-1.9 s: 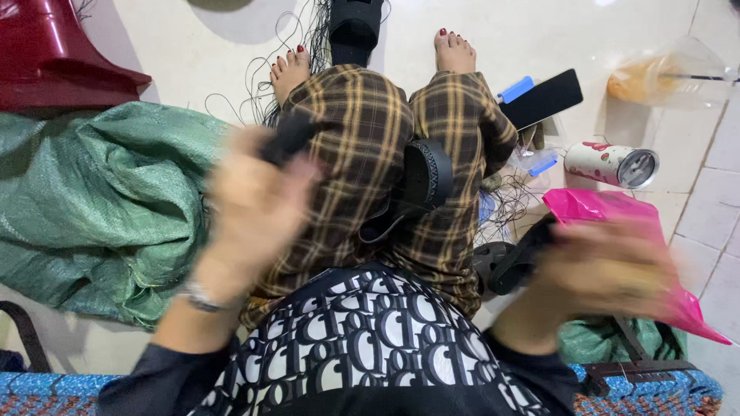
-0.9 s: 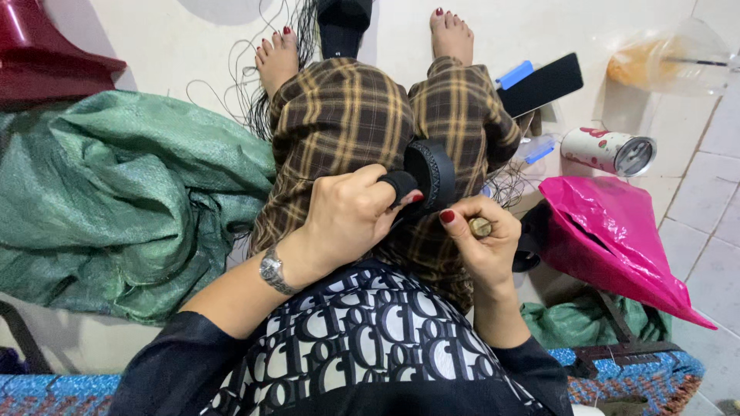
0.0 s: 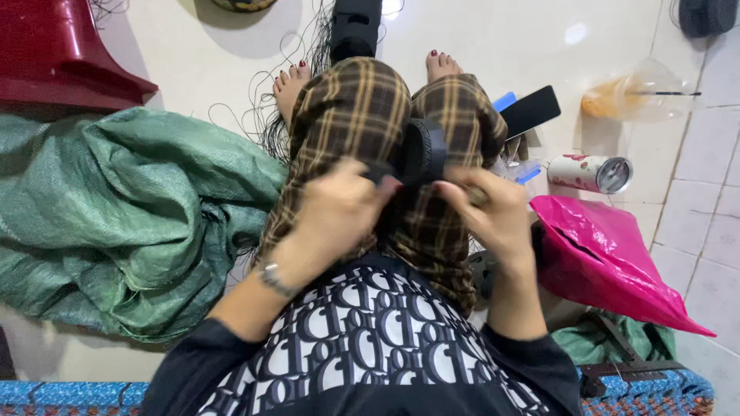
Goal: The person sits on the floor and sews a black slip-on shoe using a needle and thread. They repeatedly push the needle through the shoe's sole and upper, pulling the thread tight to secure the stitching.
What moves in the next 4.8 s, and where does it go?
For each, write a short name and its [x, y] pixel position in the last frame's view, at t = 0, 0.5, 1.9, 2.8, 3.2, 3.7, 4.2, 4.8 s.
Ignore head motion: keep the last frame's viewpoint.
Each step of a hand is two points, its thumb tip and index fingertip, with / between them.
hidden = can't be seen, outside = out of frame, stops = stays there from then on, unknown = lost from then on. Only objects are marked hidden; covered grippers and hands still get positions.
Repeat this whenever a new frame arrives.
black slip-on shoe: [421, 154] [419, 163] [420, 164] [428, 166] [427, 160] [422, 168] stops
wooden-handled sewing awl: [475, 195] [481, 256] [479, 212] [463, 213] [449, 200] [442, 206] [445, 203] [442, 210]
black sewing thread: [421, 205] [416, 218] [386, 198] [404, 186] [417, 177] [413, 189] [408, 193] [410, 203]
left hand: [389, 193]/[365, 202] [394, 200]/[383, 208] [50, 108]/[38, 130] [414, 172]/[420, 151] [415, 180]/[415, 147] [413, 195]/[392, 175] [395, 214]/[371, 215] [393, 234]/[407, 218]
right hand: [441, 196]/[451, 172] [442, 256]/[441, 255] [469, 230]/[449, 197] [464, 234]/[442, 190] [446, 218]/[433, 187] [444, 225]/[433, 193] [448, 223]/[446, 205] [442, 225]/[445, 214]

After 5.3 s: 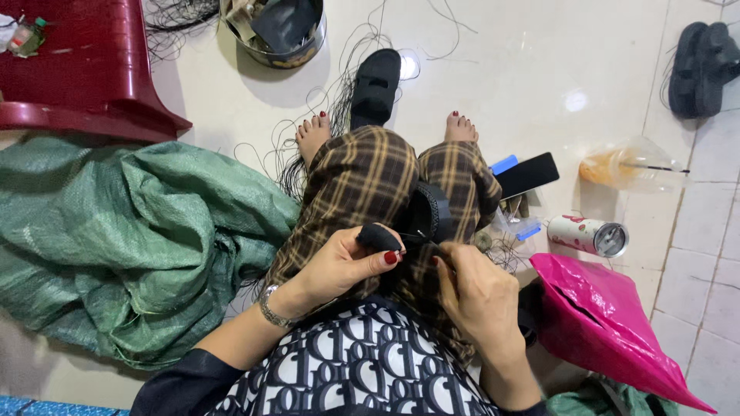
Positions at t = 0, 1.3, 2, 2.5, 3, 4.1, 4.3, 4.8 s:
wooden-handled sewing awl: [444, 251] [466, 272] [483, 287] [505, 278] [618, 312] [460, 303] [465, 290] [479, 259]
black sewing thread: [413, 239] [430, 250] [440, 261] [456, 264] [398, 230] [413, 273] [400, 240] [405, 236]
left hand: [394, 264]/[400, 259] [414, 259]/[423, 250] [423, 250]/[421, 226] [422, 254]/[412, 240] [238, 157]/[219, 180] [421, 251]/[388, 245] [329, 204]/[316, 183] [376, 231]/[334, 221]
right hand: [443, 264]/[446, 255] [464, 294]/[449, 264] [443, 292]/[448, 285] [477, 276]/[475, 264] [577, 282]/[636, 313] [424, 297]/[420, 292] [470, 338]/[438, 318] [485, 276]/[449, 240]

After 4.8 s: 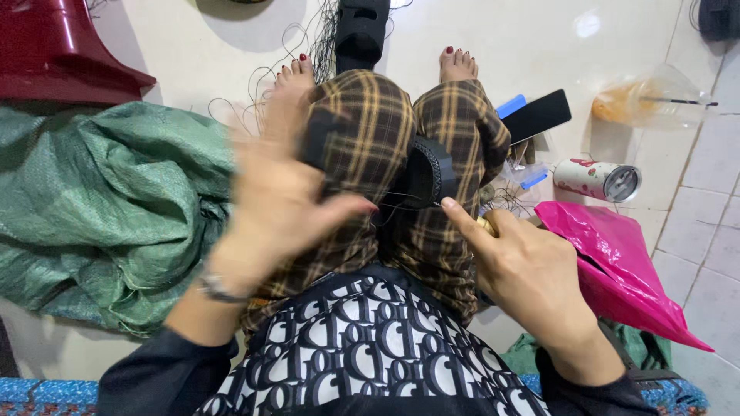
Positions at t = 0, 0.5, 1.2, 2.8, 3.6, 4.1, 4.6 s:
black slip-on shoe: [423, 174] [429, 175] [432, 171] [425, 189] [426, 186] [420, 190] [420, 190]
wooden-handled sewing awl: [483, 225] [466, 214] [465, 205] [490, 276] [478, 262] [471, 256] [465, 250]
black sewing thread: [399, 203] [411, 200] [428, 196] [436, 246] [415, 241] [389, 210] [423, 230]
left hand: [365, 200]/[318, 192] [421, 207]/[411, 177] [416, 205]/[428, 154] [410, 225]/[410, 195] [398, 242]/[390, 232] [151, 121]/[140, 134] [416, 224]/[376, 226]
right hand: [490, 244]/[449, 206] [472, 239]/[443, 199] [471, 225]/[450, 201] [458, 278]/[461, 250] [454, 268]/[436, 253] unknown

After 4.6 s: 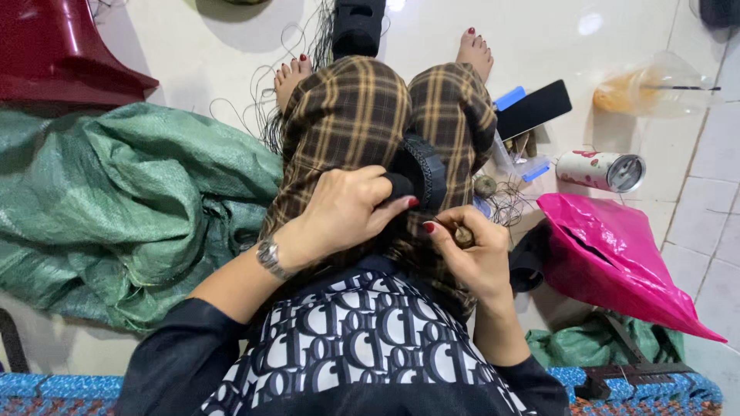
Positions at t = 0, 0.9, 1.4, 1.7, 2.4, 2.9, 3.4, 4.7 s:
wooden-handled sewing awl: [464, 236] [487, 220] [481, 220] [475, 223] [455, 219] [441, 227] [501, 283] [522, 260]
black sewing thread: [421, 216] [387, 194] [408, 202] [410, 202] [416, 201] [413, 214] [439, 253] [451, 242]
left hand: [412, 209]/[373, 213] [184, 127]/[174, 118] [415, 234]/[406, 163] [431, 208]/[403, 177] [411, 220]/[391, 198] [403, 228]/[407, 211] [404, 222]/[407, 195] [415, 230]/[406, 219]
right hand: [430, 228]/[434, 228] [482, 245]/[455, 209] [479, 235]/[447, 203] [475, 248]/[448, 198] [448, 236]/[438, 216] [449, 243]/[445, 228] [481, 291]/[480, 253] [497, 263]/[491, 258]

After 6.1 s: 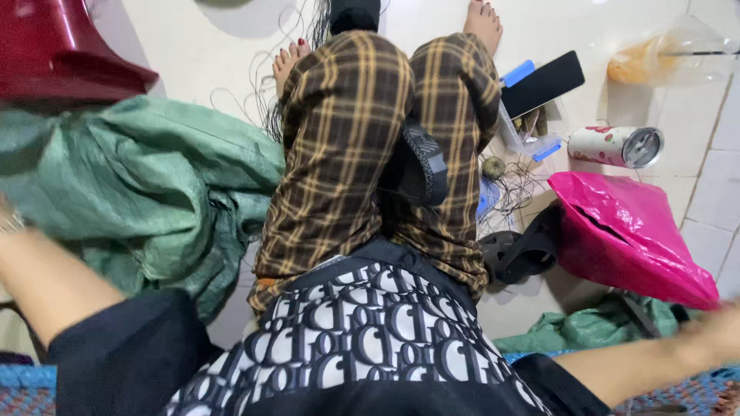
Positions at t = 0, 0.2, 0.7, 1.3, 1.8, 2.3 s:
wooden-handled sewing awl: hidden hidden [513, 199] [469, 228] [475, 218] [490, 217]
black sewing thread: [399, 196] [405, 199] [394, 183] [419, 210] [426, 200] [396, 189]
left hand: [62, 118]/[56, 121] [303, 178]/[281, 154] [246, 106]/[224, 110] [408, 209]/[381, 217] [418, 193]/[387, 204] [162, 155]/[155, 149]
right hand: [713, 255]/[733, 239] [483, 240]/[489, 210] [482, 194]/[488, 189] [434, 216]/[435, 222] [442, 207]/[443, 212] [483, 245]/[456, 211]

